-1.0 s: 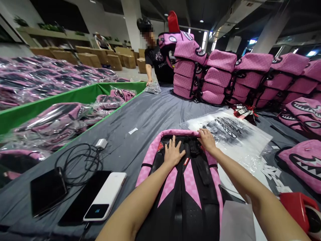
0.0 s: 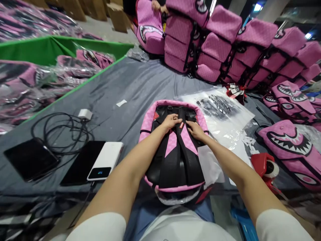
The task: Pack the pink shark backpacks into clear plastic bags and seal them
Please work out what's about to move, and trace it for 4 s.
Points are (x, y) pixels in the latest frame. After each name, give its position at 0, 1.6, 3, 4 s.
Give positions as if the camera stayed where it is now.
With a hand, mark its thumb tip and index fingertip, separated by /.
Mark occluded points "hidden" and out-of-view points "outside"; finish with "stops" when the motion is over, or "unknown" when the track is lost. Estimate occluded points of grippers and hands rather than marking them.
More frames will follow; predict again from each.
pink shark backpack with black straps: (175, 146) (177, 140) (171, 149) (177, 166)
right hand: (187, 129)/(183, 123) (175, 174)/(177, 173) (232, 208)/(231, 214) (205, 175)/(197, 155)

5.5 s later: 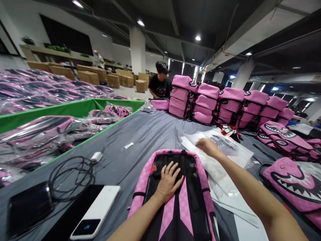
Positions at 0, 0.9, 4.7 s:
pink shark backpack with black straps: (174, 199) (173, 230) (172, 185)
large clear plastic bag: (216, 149) (192, 180) (169, 199)
left hand: (182, 180)/(182, 171) (172, 205)/(174, 187) unknown
right hand: (197, 146)/(196, 148) (202, 160)/(204, 168) (217, 210)/(213, 214)

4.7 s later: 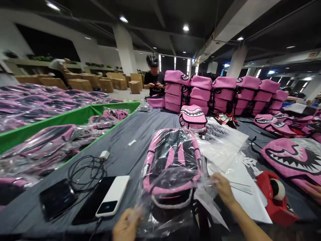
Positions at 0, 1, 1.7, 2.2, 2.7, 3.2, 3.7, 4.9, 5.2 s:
small frosted plastic pouch: (210, 204) (208, 204) (208, 197) (222, 209) (216, 197) (215, 210) (214, 216) outside outside
right hand: (212, 182)/(211, 186) (215, 213)/(209, 192) (215, 200)/(207, 192) outside/(202, 235) (214, 207)/(209, 203) (216, 231)/(212, 220) outside (223, 226)/(218, 236) outside

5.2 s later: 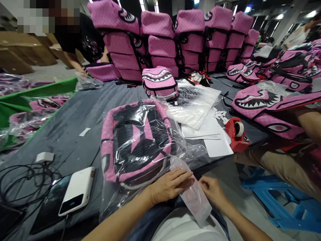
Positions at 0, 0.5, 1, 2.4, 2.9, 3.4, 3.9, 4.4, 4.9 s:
large clear plastic bag: (139, 153) (141, 148) (141, 153) (149, 148) (149, 150) (151, 152) (152, 153) (151, 151) (148, 147)
small frosted plastic pouch: (192, 191) (182, 137) hidden hidden hidden hidden hidden hidden hidden
left hand: (185, 185)/(192, 181) (172, 150)/(179, 137) (181, 121)/(181, 116) (93, 211)/(90, 226) unknown
right hand: (198, 179)/(200, 186) (187, 125)/(183, 125) (182, 173)/(180, 160) (203, 152)/(207, 152) (210, 158)/(215, 164) unknown

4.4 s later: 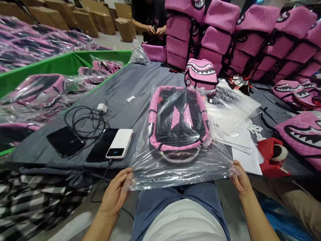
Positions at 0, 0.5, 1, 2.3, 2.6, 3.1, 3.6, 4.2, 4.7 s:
large clear plastic bag: (181, 139) (181, 135) (181, 132) (180, 131) (176, 129) (178, 130) (176, 127) hidden hidden
left hand: (131, 176)/(129, 171) (131, 176)/(135, 174) (129, 158)/(136, 162) (178, 148)/(175, 152) (177, 149)/(173, 153) (179, 149)/(174, 152) (176, 150)/(171, 151) unknown
right hand: (233, 164)/(232, 162) (236, 158)/(233, 162) (232, 147)/(228, 148) (239, 150)/(236, 153) (298, 171)/(298, 175) (285, 165)/(282, 170) (283, 166)/(281, 172) (285, 175)/(287, 187) (226, 160)/(223, 159)

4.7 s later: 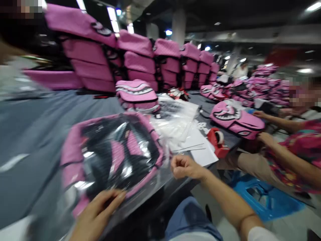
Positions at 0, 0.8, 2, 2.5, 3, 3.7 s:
large clear plastic bag: hidden (121, 165) hidden hidden (117, 170) (121, 161)
right hand: (175, 172)/(178, 169) (142, 173)/(141, 164) (227, 141)/(230, 145) (225, 141)/(226, 146) (198, 156)/(201, 164) (113, 187)/(113, 176)

